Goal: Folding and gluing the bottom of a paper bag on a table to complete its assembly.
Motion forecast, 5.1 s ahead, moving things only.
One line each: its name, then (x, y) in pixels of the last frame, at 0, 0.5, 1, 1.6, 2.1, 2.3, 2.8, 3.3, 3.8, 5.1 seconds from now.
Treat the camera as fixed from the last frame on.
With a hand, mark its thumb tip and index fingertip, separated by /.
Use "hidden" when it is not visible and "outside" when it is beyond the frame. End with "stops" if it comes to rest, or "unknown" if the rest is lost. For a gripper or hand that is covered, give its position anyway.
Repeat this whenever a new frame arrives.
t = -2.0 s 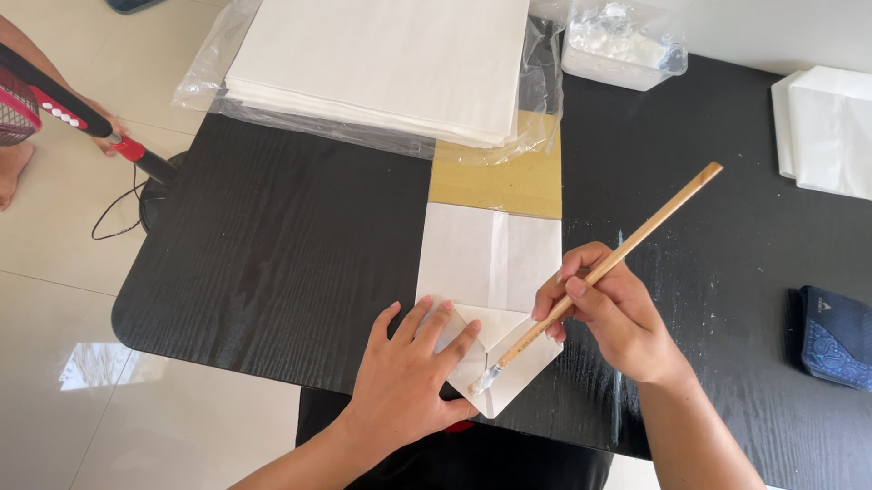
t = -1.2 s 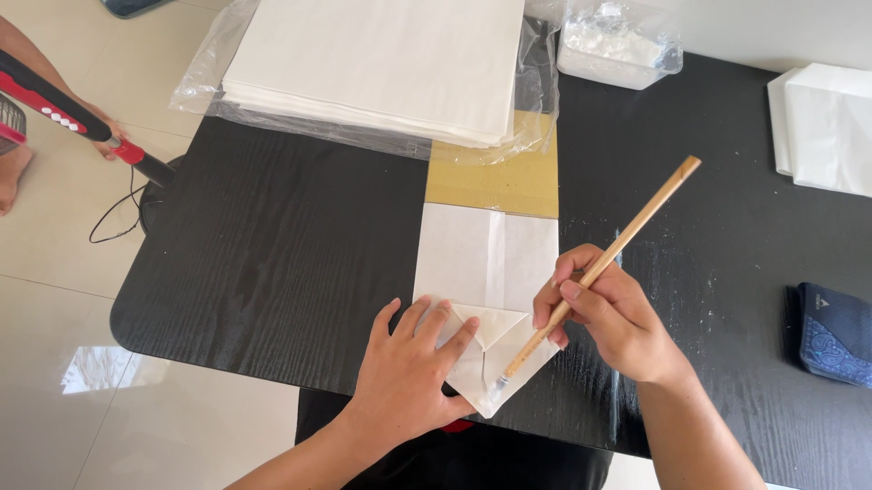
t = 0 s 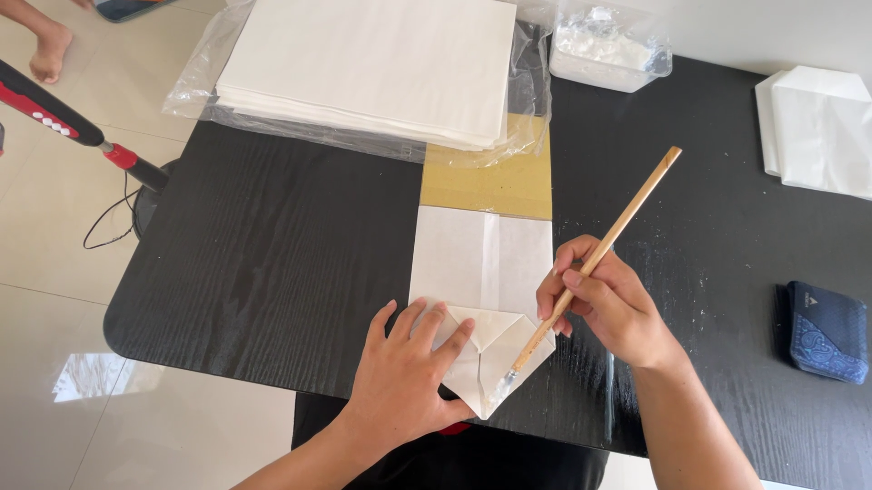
wooden glue brush: (589, 271) (585, 269) (589, 267) (599, 268) (596, 267) (603, 265) (616, 263) (589, 274) (578, 277) (581, 275)
right hand: (568, 274)/(561, 275) (568, 274)/(560, 276) (572, 274)/(564, 274) (577, 277)/(571, 276) (574, 281)/(565, 279) (583, 277)/(570, 279) (593, 274)/(582, 271) (563, 285)/(556, 284) (549, 290)/(545, 294) (554, 291)/(550, 294)

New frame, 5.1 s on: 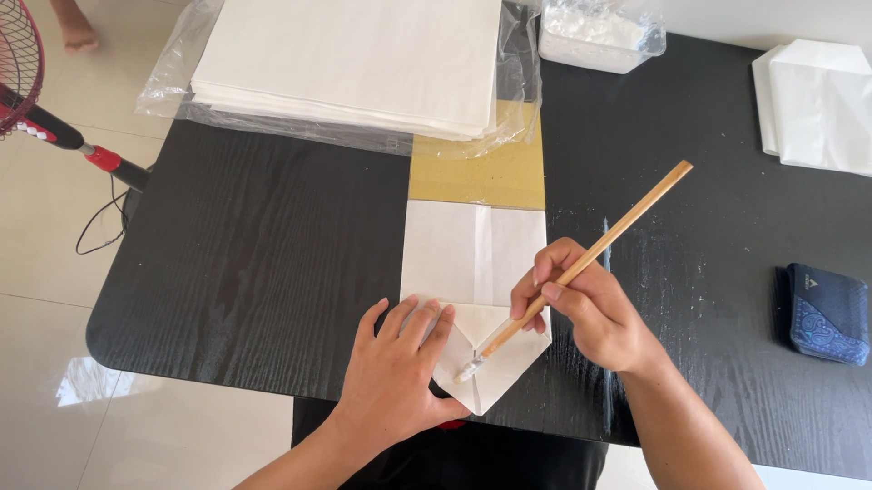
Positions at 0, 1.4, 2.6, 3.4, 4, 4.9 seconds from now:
wooden glue brush: (575, 269) (569, 269) (590, 259) (583, 263) (567, 271) (578, 263)
right hand: (548, 287)/(543, 290) (537, 283)/(532, 293) (564, 269)/(559, 275) (558, 271)/(553, 272) (543, 278)/(538, 287) (553, 273)/(549, 281)

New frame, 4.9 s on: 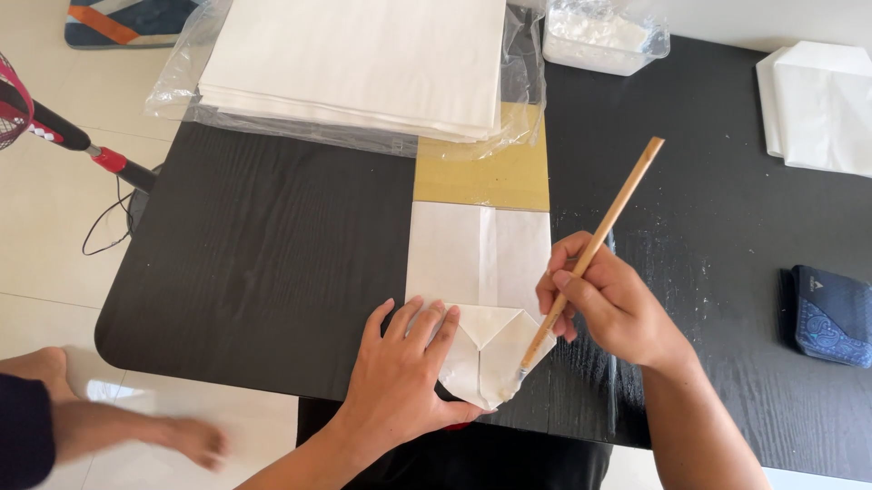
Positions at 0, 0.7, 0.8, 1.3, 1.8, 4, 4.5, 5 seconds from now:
wooden glue brush: (583, 264) (579, 269) (574, 272) (588, 262) (572, 266) (697, 46) (676, 61) (676, 72)
right hand: (558, 274)/(554, 281) (556, 274)/(554, 279) (551, 277)/(548, 286) (562, 275)/(556, 278) (548, 275)/(541, 277) (671, 29)/(672, 24) (654, 40)/(660, 36) (589, 259)/(604, 226)

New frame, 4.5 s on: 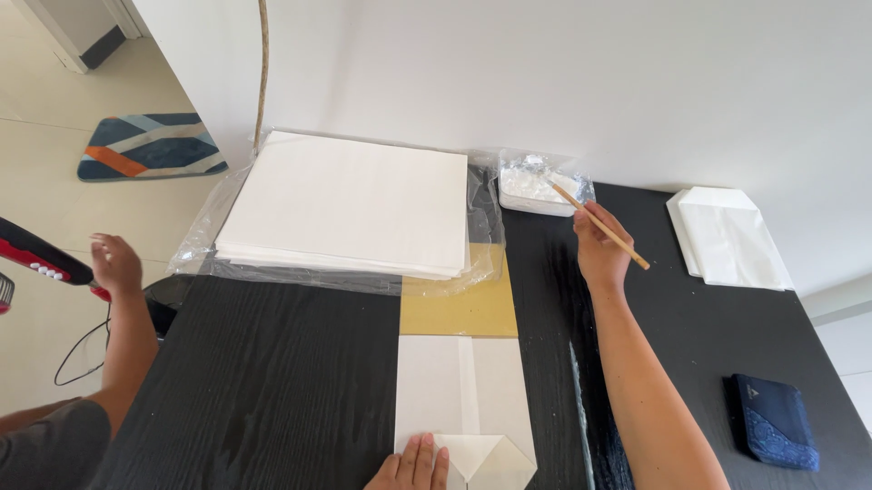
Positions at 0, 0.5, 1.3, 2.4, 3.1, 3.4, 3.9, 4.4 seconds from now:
white paper bag: (463, 415) (464, 429) (464, 434) (463, 428) (461, 419) (452, 424) (442, 467) (439, 478)
yellow cardboard template: (458, 302) (458, 302) (458, 302) (458, 302) (458, 302) (458, 302) (452, 343) (446, 363)
left hand: (443, 461)/(444, 450) outside/(456, 450) outside/(452, 442) outside/(447, 426) (466, 471)/(451, 451) (442, 487)/(446, 483) outside outside
right hand: (578, 210)/(584, 204) (552, 393)/(561, 362) outside outside/(495, 465) (470, 481)/(490, 458) outside outside outside/(489, 453)

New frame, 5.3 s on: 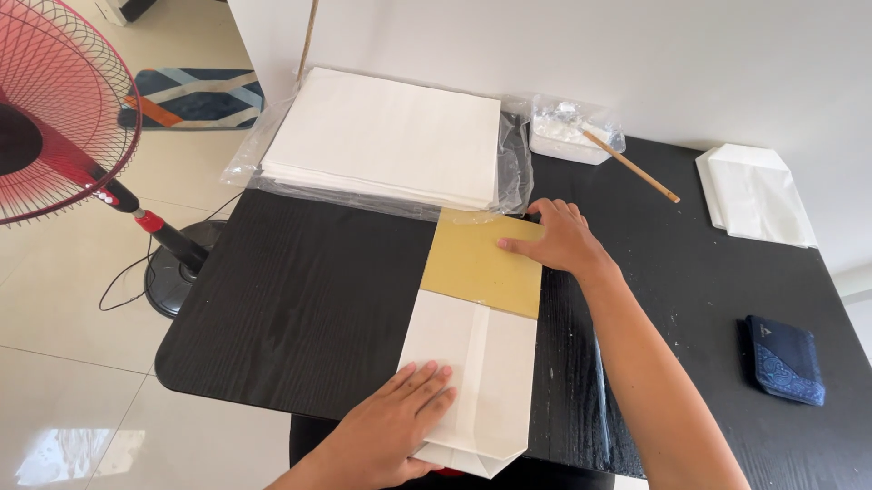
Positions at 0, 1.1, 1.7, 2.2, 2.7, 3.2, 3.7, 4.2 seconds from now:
white paper bag: (470, 378) (467, 417) (467, 417) (442, 385) (448, 336) (467, 198) (459, 191) (458, 188)
yellow cardboard template: (484, 265) (484, 320) (483, 330) (485, 319) (517, 302) (563, 223) (571, 219) (571, 218)
left hand: (433, 467)/(455, 391) (426, 466)/(415, 416) (456, 377)/(467, 307) (448, 346)/(480, 292) (468, 316)/(478, 245) (459, 231)/(454, 233) (454, 228)/(447, 243) (451, 225)/(451, 235)
right hand: (500, 243)/(528, 217) (533, 390)/(523, 366) (504, 431)/(505, 376) (513, 297)/(541, 259) (554, 267)/(577, 266) (630, 219)/(652, 235) stops

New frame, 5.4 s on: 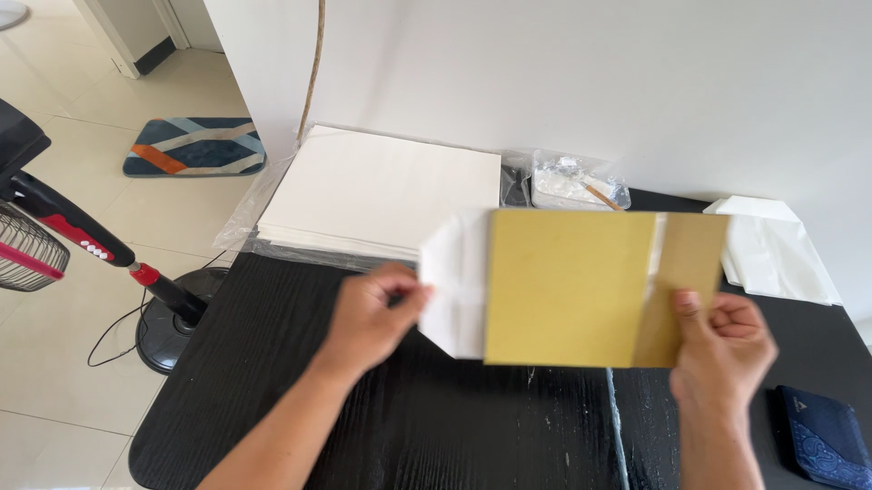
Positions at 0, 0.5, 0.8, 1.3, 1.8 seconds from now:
white paper bag: (456, 286) (460, 266) (450, 267) (320, 171) (398, 224)
yellow cardboard template: (599, 289) (637, 280) (638, 283) (558, 390) (492, 407)
left hand: (431, 291)/(427, 299) (417, 281)/(422, 263) (405, 271)/(406, 268) (272, 207)/(259, 190) (350, 236)/(331, 226)
right hand: (680, 292)/(703, 303) (718, 286)/(736, 302) (718, 286)/(741, 303) (616, 328)/(640, 347) (499, 328)/(506, 310)

